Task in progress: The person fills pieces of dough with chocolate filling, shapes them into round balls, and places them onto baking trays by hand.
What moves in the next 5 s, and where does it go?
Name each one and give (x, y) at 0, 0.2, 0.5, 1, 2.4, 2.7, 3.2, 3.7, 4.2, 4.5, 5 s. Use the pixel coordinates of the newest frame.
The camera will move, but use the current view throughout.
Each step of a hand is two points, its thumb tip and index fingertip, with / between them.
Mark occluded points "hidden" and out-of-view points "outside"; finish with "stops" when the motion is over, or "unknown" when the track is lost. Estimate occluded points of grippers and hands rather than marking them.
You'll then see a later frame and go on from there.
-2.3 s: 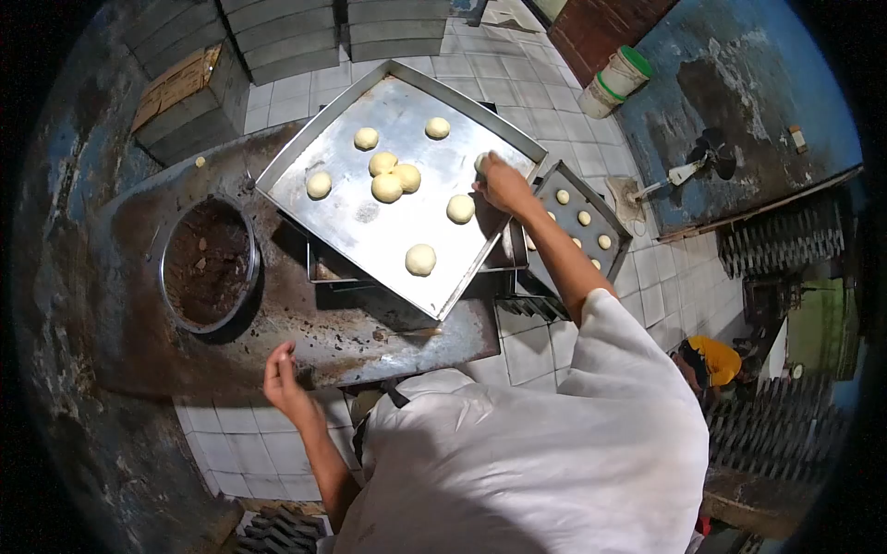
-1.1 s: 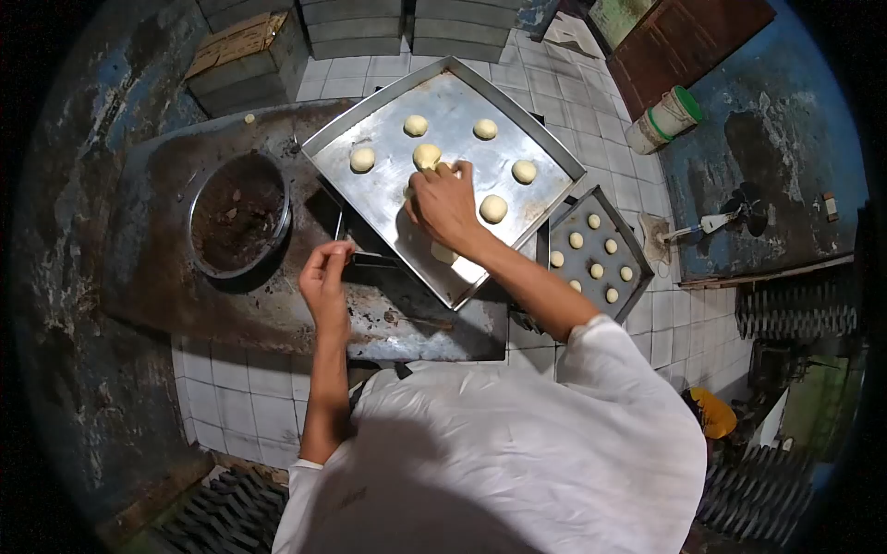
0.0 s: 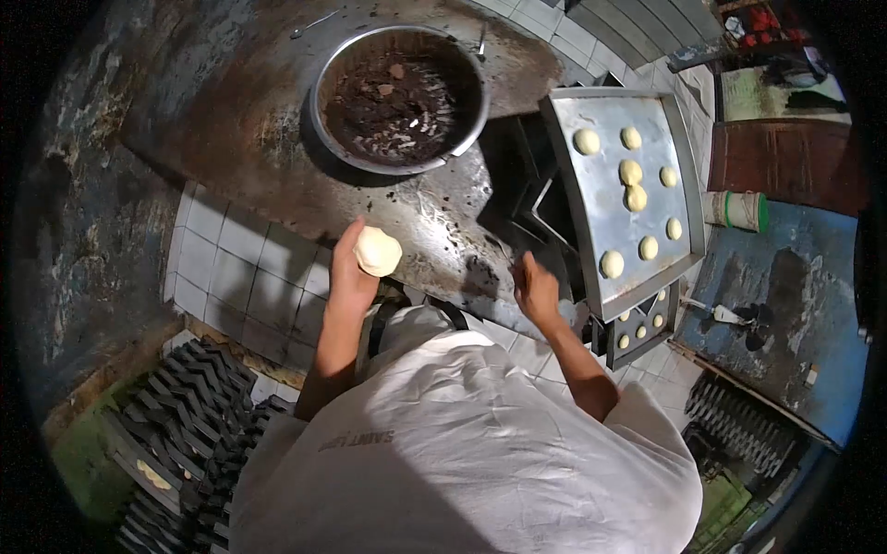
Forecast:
metal spoon: (514, 263) (435, 156) (399, 125) (426, 167) hidden hidden hidden (535, 309) stops
dough ball: (377, 251) (334, 224) (288, 237) (343, 189) (563, 338) (542, 338) (517, 349) (471, 330) (494, 325) (531, 315) (567, 258)
left hand: (358, 220)/(366, 221) (297, 200)/(325, 202) (257, 225)/(269, 221) (311, 173)/(327, 167) (560, 363)/(572, 333) (541, 338)/(543, 314) (530, 361)/(550, 313) (478, 345)/(511, 324) (490, 321)/(512, 320) (543, 297)/(546, 305) (613, 347)/(611, 338)
right hand: (520, 277)/(524, 269) (447, 166)/(442, 152) (390, 130)/(385, 123) (424, 173)/(431, 175) (578, 347)/(580, 331) (554, 368)/(567, 346) (523, 360)/(543, 326) (487, 341)/(500, 322) (508, 341)/(529, 331) (543, 336)/(552, 319) (573, 336)/(563, 318)

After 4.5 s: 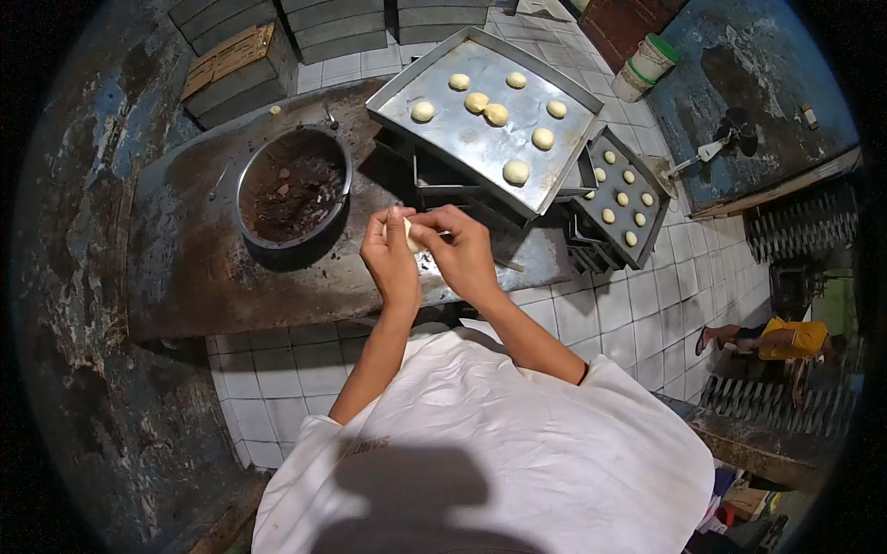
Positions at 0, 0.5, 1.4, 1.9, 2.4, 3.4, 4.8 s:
metal spoon: (509, 263) (509, 263) (509, 263) (509, 263) (509, 263) (303, 202) (475, 236)
dough ball: (413, 234) (434, 187) (459, 135) (468, 139) stops
dough ball: (496, 114) (496, 114) (496, 114) (501, 137) (467, 236) (274, 306) (437, 228)
left hand: (393, 210)/(408, 216) (494, 202)/(505, 203) (388, 330)/(390, 324) (479, 198)/(475, 193) (467, 223)/(470, 213) (245, 308)/(253, 299) (407, 215)/(427, 202)
right hand: (415, 234)/(414, 219) (478, 230)/(467, 226) (452, 131)/(448, 113) (522, 127)/(514, 129) (482, 209)/(478, 221) (300, 198)/(299, 195) (490, 235)/(496, 240)

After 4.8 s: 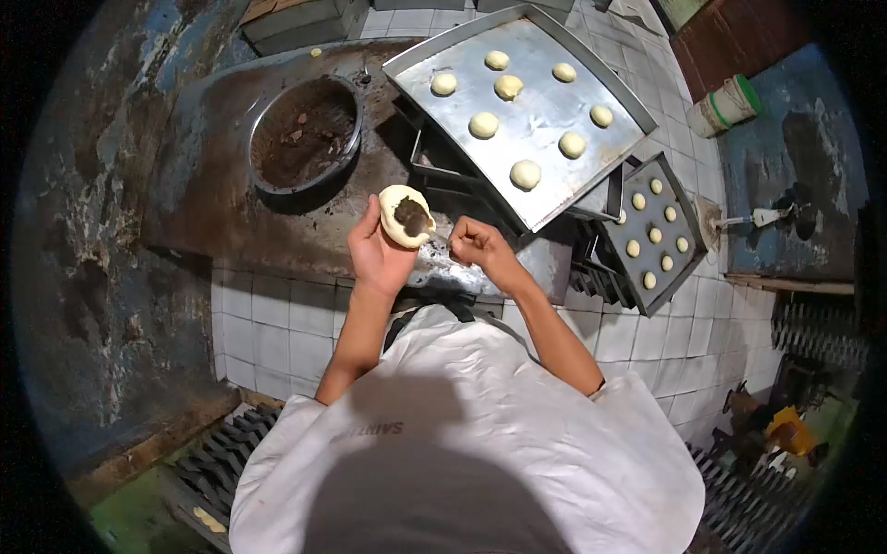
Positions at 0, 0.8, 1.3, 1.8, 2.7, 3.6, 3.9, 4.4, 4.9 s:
metal spoon: (439, 237) (473, 256) (485, 263) stops
dough ball: (405, 216) (391, 250) (298, 249) (267, 276) (259, 265) (426, 222) (496, 193) (537, 95) (538, 96)
left hand: (366, 198)/(391, 188) (368, 228)/(388, 222) (295, 253)/(289, 227) (253, 279)/(258, 249) (241, 261)/(251, 248) (411, 193)/(438, 195) (438, 193)/(452, 179) (286, 303)/(294, 292) (322, 234)/(328, 224)
right hand: (451, 242)/(459, 249) (397, 257)/(392, 227) (304, 279)/(301, 248) (271, 280)/(278, 255) (265, 281)/(257, 260) (427, 214)/(441, 192) (502, 204)/(492, 179) (537, 71)/(537, 64) (518, 92)/(508, 80)

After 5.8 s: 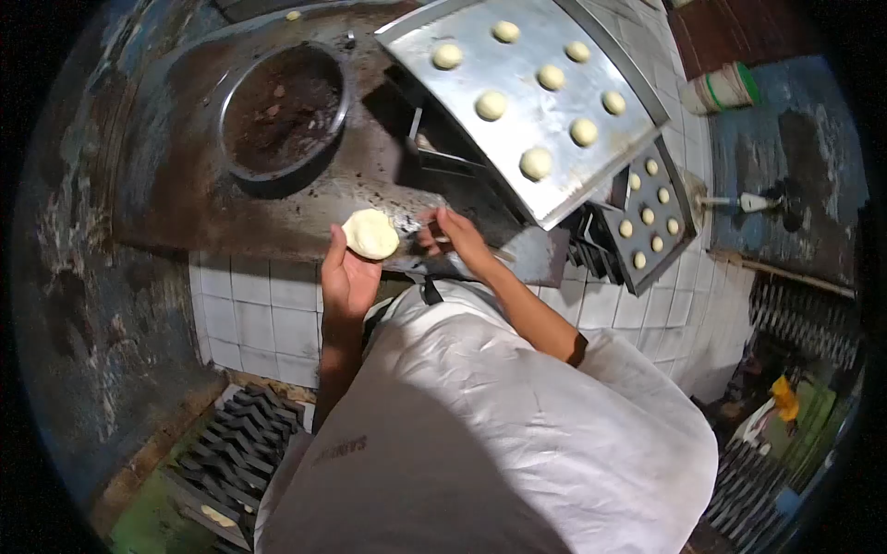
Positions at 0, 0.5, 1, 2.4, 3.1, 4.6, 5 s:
metal spoon: (438, 238) (375, 157) (319, 141) hidden hidden hidden hidden
dough ball: (370, 234) (245, 226) (221, 257) (440, 234) (309, 247) (335, 231) (419, 186)
left hand: (334, 225)/(364, 211) (223, 235)/(230, 217) (197, 260)/(204, 251) (423, 222)/(436, 206) (263, 249)/(283, 233) (297, 217)/(318, 217) (395, 141)/(429, 159)
right hand: (431, 222)/(423, 222) (328, 165)/(328, 156) (287, 145)/(291, 144) (469, 219)/(440, 219) (323, 275)/(306, 255) (310, 243)/(320, 233) (422, 180)/(435, 152)

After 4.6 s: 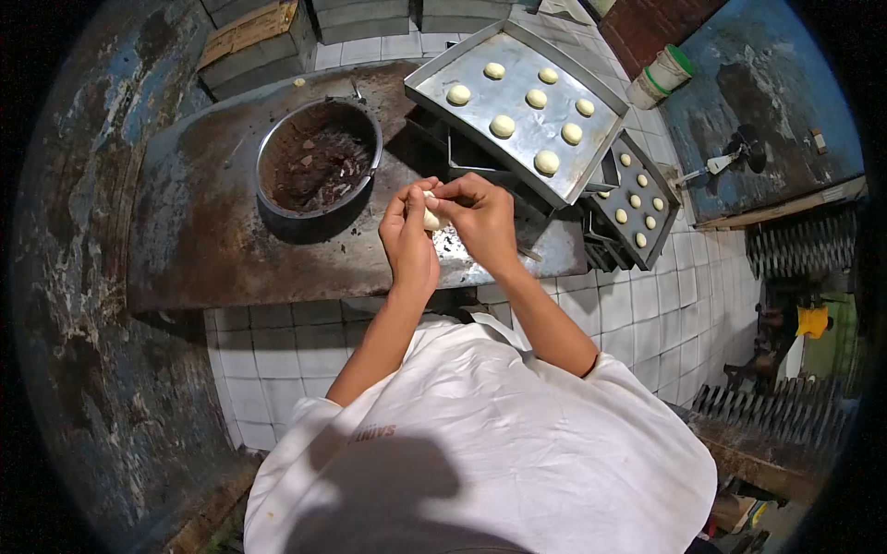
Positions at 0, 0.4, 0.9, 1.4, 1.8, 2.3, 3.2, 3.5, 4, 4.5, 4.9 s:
large metal baking tray: (521, 109) (521, 109) (521, 109) (521, 109) (521, 109) (529, 114) (662, 262) (649, 212) (637, 195) stops
dough ball: (431, 212) (493, 167) (530, 77) (504, 51) (656, 176) stops
left hand: (413, 189)/(428, 189) (476, 131)/(497, 145) (498, 126)/(497, 121) (371, 299)/(373, 293) (365, 313)/(365, 307) (366, 249)/(370, 242) (471, 326)/(471, 327) (512, 321)/(508, 322) (489, 365)/(487, 367) (433, 242)/(431, 246) (477, 147)/(474, 139)
right hand: (430, 205)/(434, 199) (495, 160)/(498, 142) (530, 85)/(522, 77) (496, 39)/(499, 33) (520, 34)/(528, 21) (595, 176)/(627, 178) (671, 329)/(670, 328) (655, 257)/(653, 256) (633, 238)/(634, 248) (528, 143)/(526, 130) (521, 134)/(520, 140)

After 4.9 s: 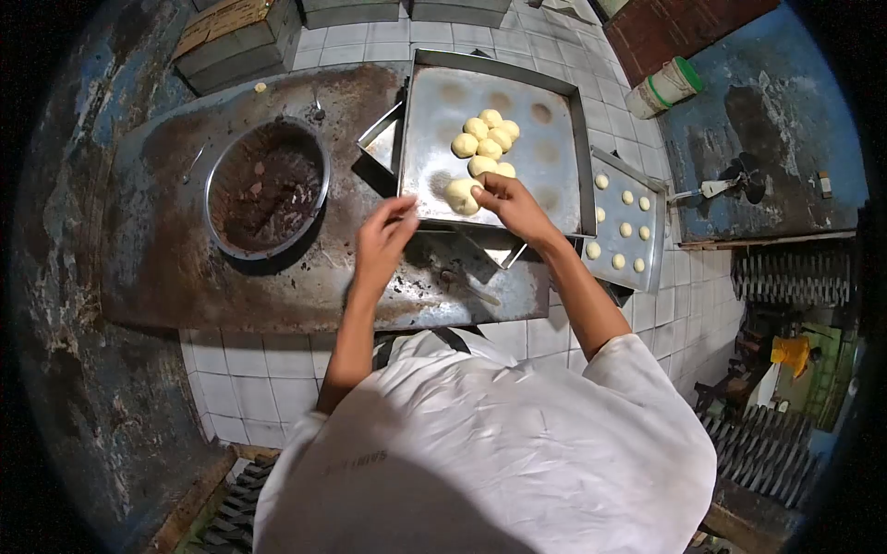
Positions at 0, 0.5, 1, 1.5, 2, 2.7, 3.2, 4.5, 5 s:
metal spoon: (474, 288) (465, 284) (455, 279) (265, 211) (259, 228) (344, 265) (451, 293) (452, 314) (452, 314)
dough ball: (464, 195) (444, 265) (344, 302) (253, 304) (244, 305) (324, 258) (409, 280) (327, 286) (297, 290)
left hand: (413, 217)/(414, 203) (448, 255)/(456, 252) (318, 286)/(327, 283) (213, 297)/(223, 290) (206, 299)/(214, 294) (285, 262)/(297, 250) (384, 287)/(406, 273) (293, 303)/(296, 283) (262, 315)/(269, 298)
right hand: (475, 193)/(475, 197) (472, 243)/(458, 255) (463, 288)/(462, 279) (261, 223)/(261, 217) (255, 230)/(262, 231) (349, 274)/(354, 272) (468, 304)/(471, 309) (325, 343)/(317, 323) (286, 334)/(280, 309)

